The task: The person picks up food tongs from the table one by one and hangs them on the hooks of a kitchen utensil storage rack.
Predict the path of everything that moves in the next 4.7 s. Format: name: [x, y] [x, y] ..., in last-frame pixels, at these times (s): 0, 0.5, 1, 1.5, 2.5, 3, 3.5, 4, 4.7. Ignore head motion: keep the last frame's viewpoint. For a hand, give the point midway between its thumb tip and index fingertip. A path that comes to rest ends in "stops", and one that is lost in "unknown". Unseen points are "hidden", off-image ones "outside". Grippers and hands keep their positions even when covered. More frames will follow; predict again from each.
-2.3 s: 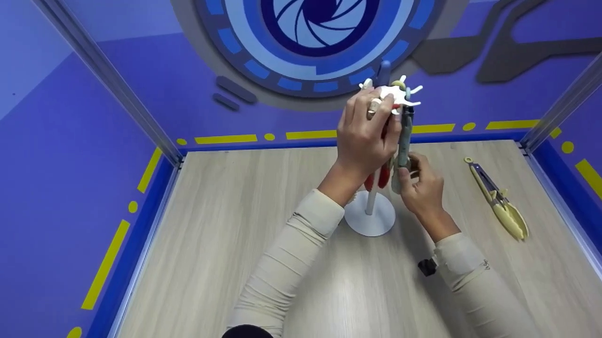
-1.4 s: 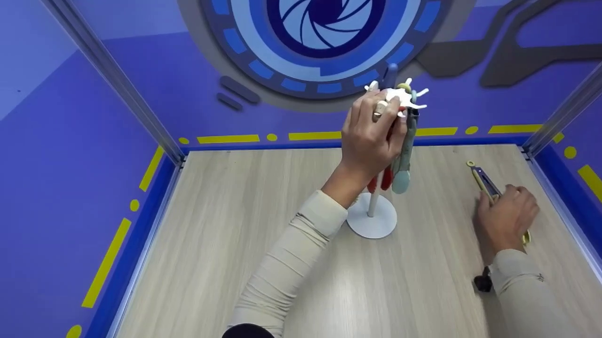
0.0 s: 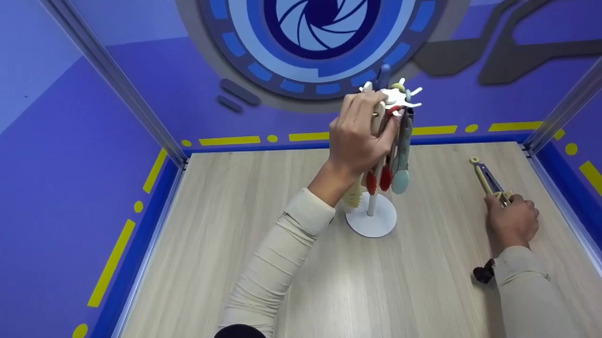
yellow food tongs: [497, 194] [497, 193] [496, 193] [493, 193] [488, 191] [475, 175] [461, 159] [454, 153] [448, 154]
right hand: [505, 201] [503, 201] [502, 201] [499, 202] [494, 203] [481, 188] [465, 175] [459, 170] [451, 168]

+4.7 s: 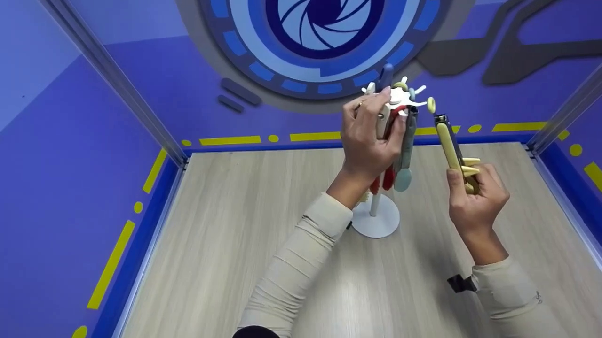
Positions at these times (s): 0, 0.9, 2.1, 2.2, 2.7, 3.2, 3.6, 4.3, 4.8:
yellow food tongs: [453, 156] [448, 155] [433, 155] [431, 155] [425, 155] [419, 154] [417, 153] [413, 151] [412, 150]
right hand: [456, 170] [450, 169] [431, 169] [429, 170] [421, 172] [415, 172] [414, 172] [408, 171] [405, 168]

